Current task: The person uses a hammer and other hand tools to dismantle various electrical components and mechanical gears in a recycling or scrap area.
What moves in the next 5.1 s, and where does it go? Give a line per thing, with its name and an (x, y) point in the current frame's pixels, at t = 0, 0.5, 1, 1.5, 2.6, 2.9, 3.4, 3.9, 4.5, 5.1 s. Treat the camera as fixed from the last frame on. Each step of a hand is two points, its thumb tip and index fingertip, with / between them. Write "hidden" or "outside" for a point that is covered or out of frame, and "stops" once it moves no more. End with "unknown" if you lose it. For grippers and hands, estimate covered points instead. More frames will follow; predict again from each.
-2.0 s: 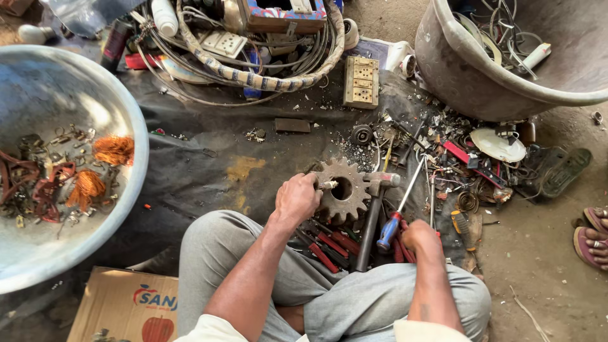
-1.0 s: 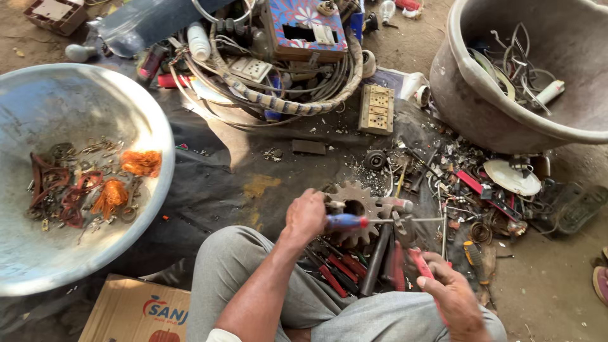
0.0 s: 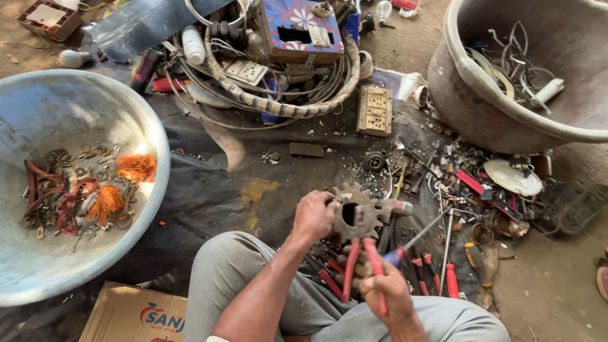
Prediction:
red-handled pliers: (363, 260) (347, 253) (347, 251) (347, 250) (329, 243) (317, 238) stops
small brass-tipped metal part: (333, 202) (346, 203) (349, 208) (348, 208) (345, 215) (330, 202) (332, 217) (327, 216) (328, 207) (330, 208)
left hand: (338, 202)/(334, 198) (338, 207)/(336, 200) (341, 213)/(340, 203) (337, 212)/(340, 203) (342, 265)/(332, 256) (328, 248)/(327, 248) (326, 253)/(315, 249) (324, 247)/(318, 245) (326, 247)/(319, 246) (328, 251)/(323, 250)
right hand: (370, 285)/(356, 249) (353, 283)/(351, 270) (349, 274)/(349, 262) (347, 275)/(340, 259) (308, 296)/(308, 287) (352, 229)/(359, 209) (333, 217)/(334, 203) (329, 215)/(331, 199) (362, 224)/(366, 209) (379, 249)/(398, 232)

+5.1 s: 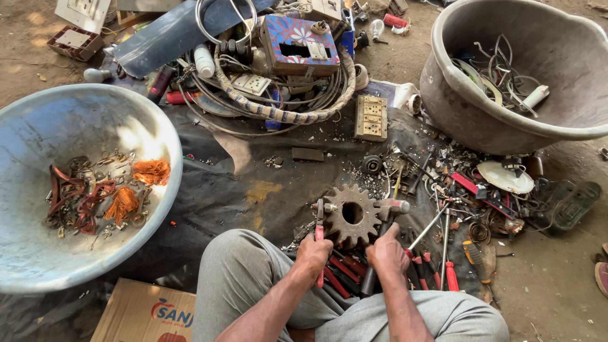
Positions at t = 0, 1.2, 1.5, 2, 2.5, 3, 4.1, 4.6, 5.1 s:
steel hammer: (381, 237) (466, 263) (349, 229) (353, 236) (468, 275) (377, 226) (480, 278) (380, 218) (373, 226)
left hand: (326, 247)/(322, 247) (328, 247)/(318, 241) (330, 249)/(321, 247) (332, 252)/(324, 249) (328, 248)/(321, 244) (323, 243)/(319, 241) (320, 237)/(314, 231) (323, 233)/(316, 229) (321, 230)/(316, 226)
right hand: (377, 248)/(395, 231) (400, 259)/(396, 245) (346, 245)/(358, 233) (360, 250)/(364, 245) (370, 241)/(376, 232) (373, 247)/(373, 257) (403, 242)/(401, 234) (374, 236)/(376, 242) (364, 236)/(364, 247)

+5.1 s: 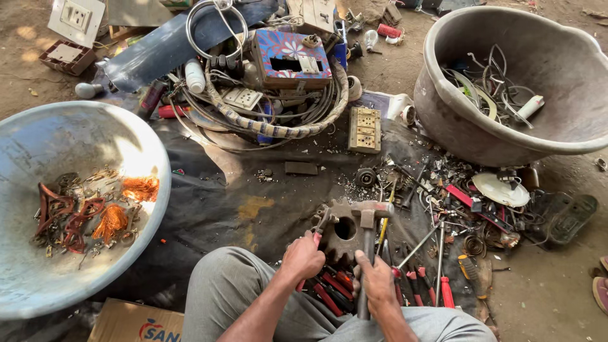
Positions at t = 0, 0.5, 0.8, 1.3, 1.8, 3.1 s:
red-handled pliers: (315, 241) (312, 241) (310, 240) (299, 235) (269, 229) (283, 245)
steel hammer: (368, 242) (389, 242) (382, 247) (376, 247) stops
left hand: (316, 246)/(311, 241) (314, 240)/(309, 244) (311, 238)/(308, 243) (301, 234)/(300, 235) (276, 223)/(263, 205) (298, 181)/(293, 172)
right hand: (359, 252)/(359, 263) (377, 249)/(378, 254) (372, 254)/(389, 249) (339, 221)/(341, 209) (334, 226)/(332, 215) (328, 272)/(331, 262)

